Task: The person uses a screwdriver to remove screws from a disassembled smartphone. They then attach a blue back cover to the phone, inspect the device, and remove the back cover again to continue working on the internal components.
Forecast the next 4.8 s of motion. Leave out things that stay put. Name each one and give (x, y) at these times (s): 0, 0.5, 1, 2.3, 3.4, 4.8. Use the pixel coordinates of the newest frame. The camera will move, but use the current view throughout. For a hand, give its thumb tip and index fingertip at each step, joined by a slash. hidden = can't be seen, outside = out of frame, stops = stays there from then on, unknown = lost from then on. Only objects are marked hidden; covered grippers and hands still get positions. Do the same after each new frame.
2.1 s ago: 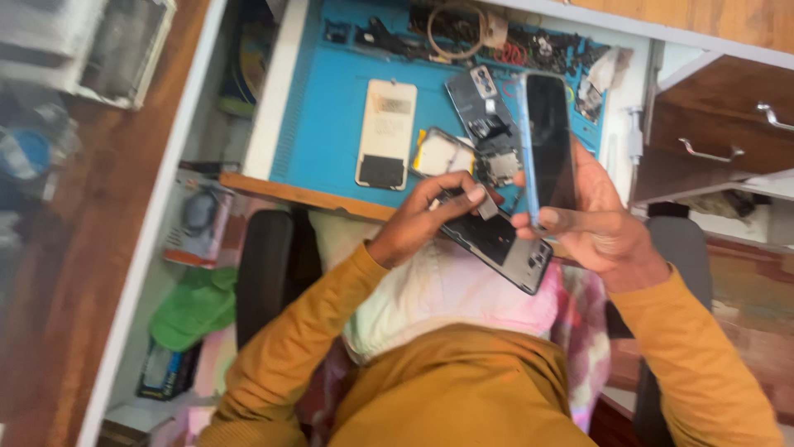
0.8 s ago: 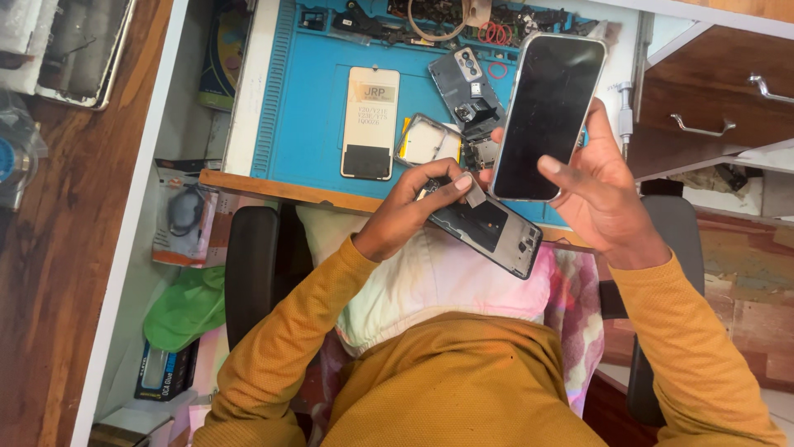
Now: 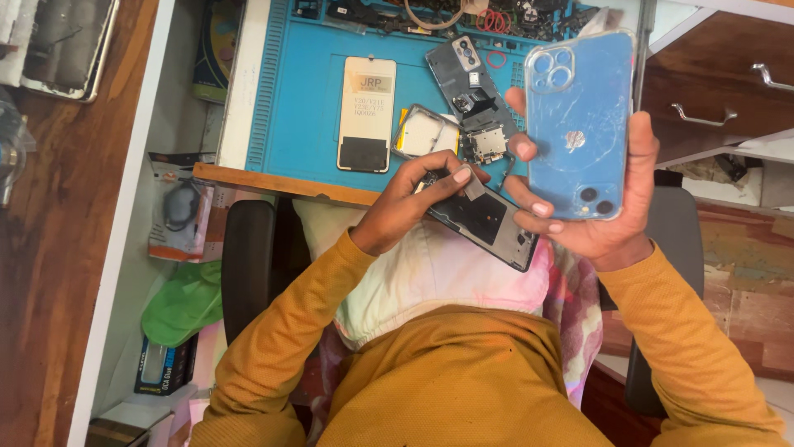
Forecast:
blue iPhone with cracked back: (578, 128) (582, 132) (583, 131) (538, 145) (520, 159) (504, 167)
clear phone case: (578, 128) (582, 132) (585, 131) (538, 145) (520, 159) (501, 167)
black and grey phone display frame: (480, 220) (480, 219) (439, 179) (431, 166) stops
left hand: (463, 172)/(462, 192) (464, 170)/(464, 193) (416, 151)/(409, 163) (459, 175)/(458, 155) (449, 167)/(463, 144) (492, 250)/(489, 157)
right hand: (657, 112)/(516, 106) (658, 121)/(510, 109) (567, 147)/(547, 93) (564, 141)/(528, 136) (539, 162)/(515, 152) (518, 167)/(506, 144)

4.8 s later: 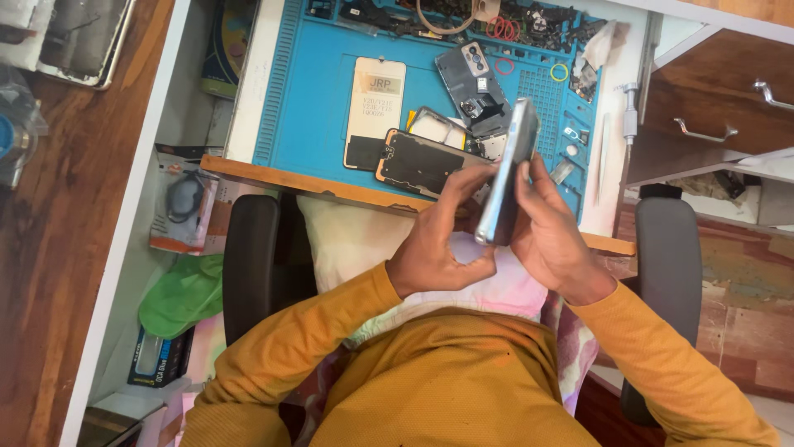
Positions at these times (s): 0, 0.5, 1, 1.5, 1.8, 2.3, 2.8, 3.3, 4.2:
blue iPhone with cracked back: (509, 171) (521, 196) (460, 213) (452, 230) (449, 218) (470, 193) (592, 133) (474, 212) (559, 225)
clear phone case: (505, 171) (521, 196) (451, 213) (433, 234) (431, 226) (436, 204) (423, 183) (448, 213) (481, 211)
left hand: (493, 253)/(495, 161) (467, 259)/(522, 193) (466, 251)/(470, 127) (432, 271)/(469, 146) (434, 253)/(453, 157) (430, 243)/(424, 131) (399, 132)/(454, 103) (444, 164)/(485, 166) (526, 278)/(551, 245)
right hand: (522, 173)/(511, 149) (473, 258)/(491, 142) (448, 291)/(457, 183) (449, 306)/(448, 190) (455, 283)/(457, 182) (491, 252)/(500, 185) (628, 122)/(621, 119) (499, 191)/(499, 165) (657, 157)/(563, 148)

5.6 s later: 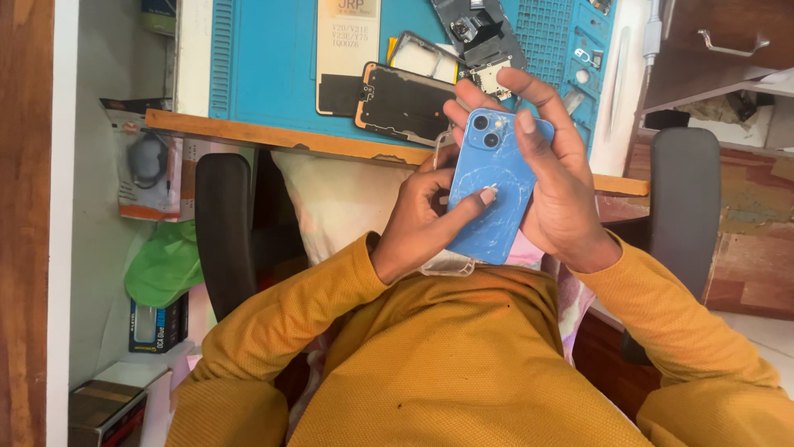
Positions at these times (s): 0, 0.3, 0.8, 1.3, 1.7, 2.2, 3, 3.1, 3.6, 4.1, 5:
blue iPhone with cracked back: (495, 186) (496, 185) (475, 157) (477, 159) (473, 159) (478, 157) (508, 123) (508, 122) (505, 130) (487, 145) (486, 171)
clear phone case: (452, 205) (451, 204) (437, 184) (438, 182) (437, 180) (437, 183) (455, 183) (457, 183) (450, 182) (443, 179) (444, 186)
left hand: (489, 199)/(493, 194) (481, 200)/(487, 188) (465, 170)/(471, 164) (463, 178)/(467, 174) (457, 173)/(458, 175) (464, 164)/(468, 177) (457, 209)/(482, 138) (459, 212)/(487, 138) (453, 163)/(477, 162) (446, 147)/(465, 161) (463, 179)/(449, 194)
right hand: (528, 117)/(501, 79) (528, 113)/(503, 74) (491, 164)/(510, 61) (487, 156)/(517, 52) (487, 154)/(508, 54) (498, 135)/(510, 45) (534, 110)/(572, 19) (536, 109)/(576, 20) (534, 123)/(569, 33) (513, 148)/(543, 53) (505, 131)/(500, 99)

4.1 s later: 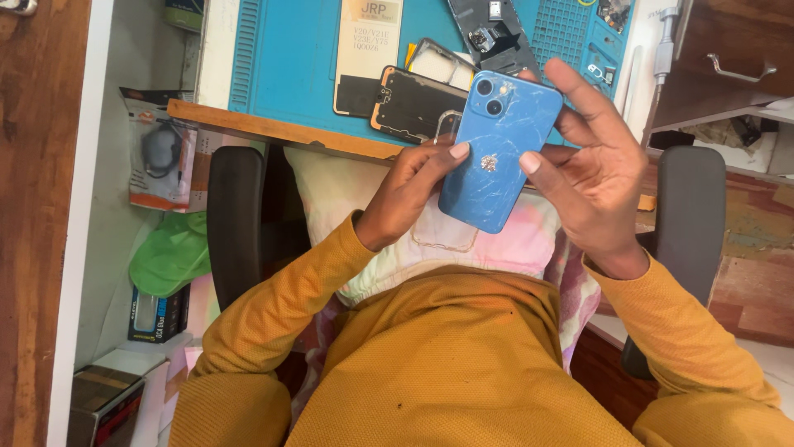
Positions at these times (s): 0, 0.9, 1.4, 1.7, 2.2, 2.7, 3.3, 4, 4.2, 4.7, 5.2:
blue iPhone with cracked back: (498, 151) (495, 177) (485, 191) (490, 194) (486, 191) (482, 188) (461, 180) stops
clear phone case: (452, 183) (452, 190) (448, 195) (453, 192) (456, 198) (455, 197) (452, 195) stops
left hand: (457, 151)/(474, 166) (471, 183)/(456, 197) (470, 159)/(457, 197) (483, 168)/(448, 206) (476, 162)/(451, 201) (465, 153)/(458, 195) (438, 127)/(464, 168) (437, 141)/(449, 171) (443, 148)/(438, 181) (448, 143)/(435, 186) (450, 142)/(438, 185)
right hand: (523, 155)/(557, 65) (516, 139)/(512, 107) (504, 146)/(502, 126) (509, 145)/(513, 138) (509, 139)/(501, 125) (491, 169)/(498, 112) (505, 160)/(496, 101) (494, 160)/(487, 98) stops

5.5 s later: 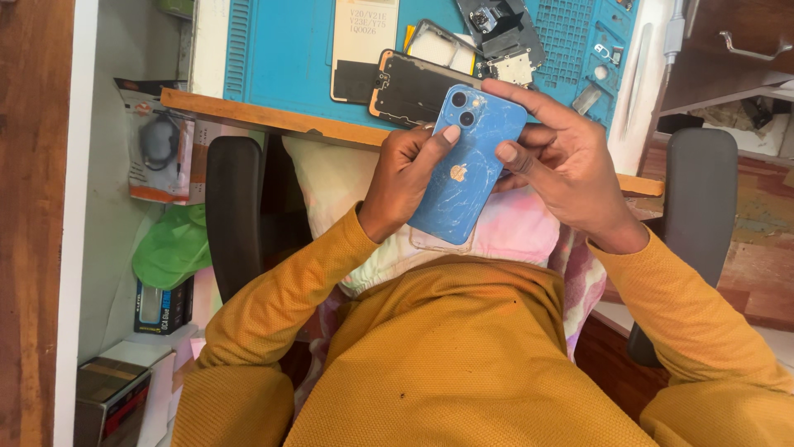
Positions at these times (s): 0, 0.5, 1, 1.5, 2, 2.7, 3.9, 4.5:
left hand: (452, 130)/(441, 173) (452, 132)/(453, 163) (450, 131)/(444, 166) (436, 127)/(445, 158) (437, 128)/(439, 159) (434, 126)/(440, 159) (438, 120)/(461, 152) (444, 134)/(435, 164)

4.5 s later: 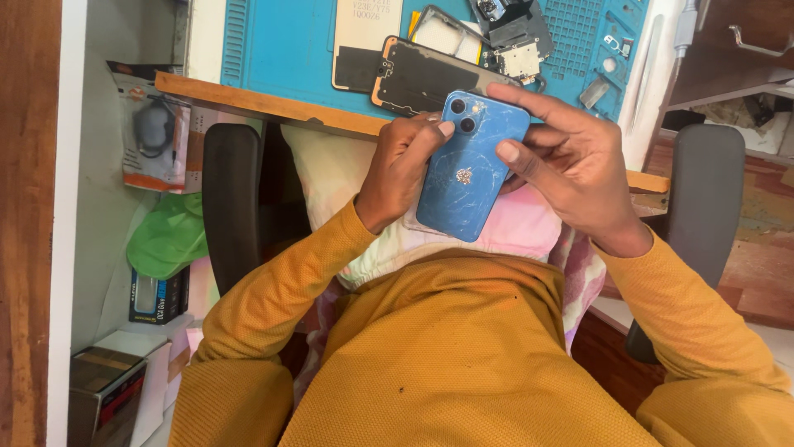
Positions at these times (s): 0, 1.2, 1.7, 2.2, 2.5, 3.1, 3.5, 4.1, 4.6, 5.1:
blue iPhone with cracked back: (470, 166) (471, 168) (577, 253) (605, 291) (613, 284) (589, 257) (588, 253) (588, 253) (583, 260) (590, 258)
clear phone case: (444, 180) (444, 183) (486, 241) (483, 262) (483, 262) (493, 222) (494, 222) (494, 222) (488, 231) (489, 233)
left hand: (447, 126)/(437, 157) (456, 132)/(450, 158) (524, 231)/(523, 235) (548, 288)/(522, 261) (565, 280)/(534, 260) (550, 233)/(544, 241) (552, 232)/(545, 247) (556, 231)/(542, 251) (545, 250)/(534, 249) (548, 244)/(542, 223)
right hand: (500, 146)/(494, 87) (503, 143)/(496, 86) (643, 249)/(650, 145) (688, 259)/(674, 159) (692, 239)/(674, 150) (660, 266)/(671, 166) (650, 273)/(666, 171) (647, 276)/(667, 174) (645, 271)/(666, 177) (649, 262)/(661, 171)

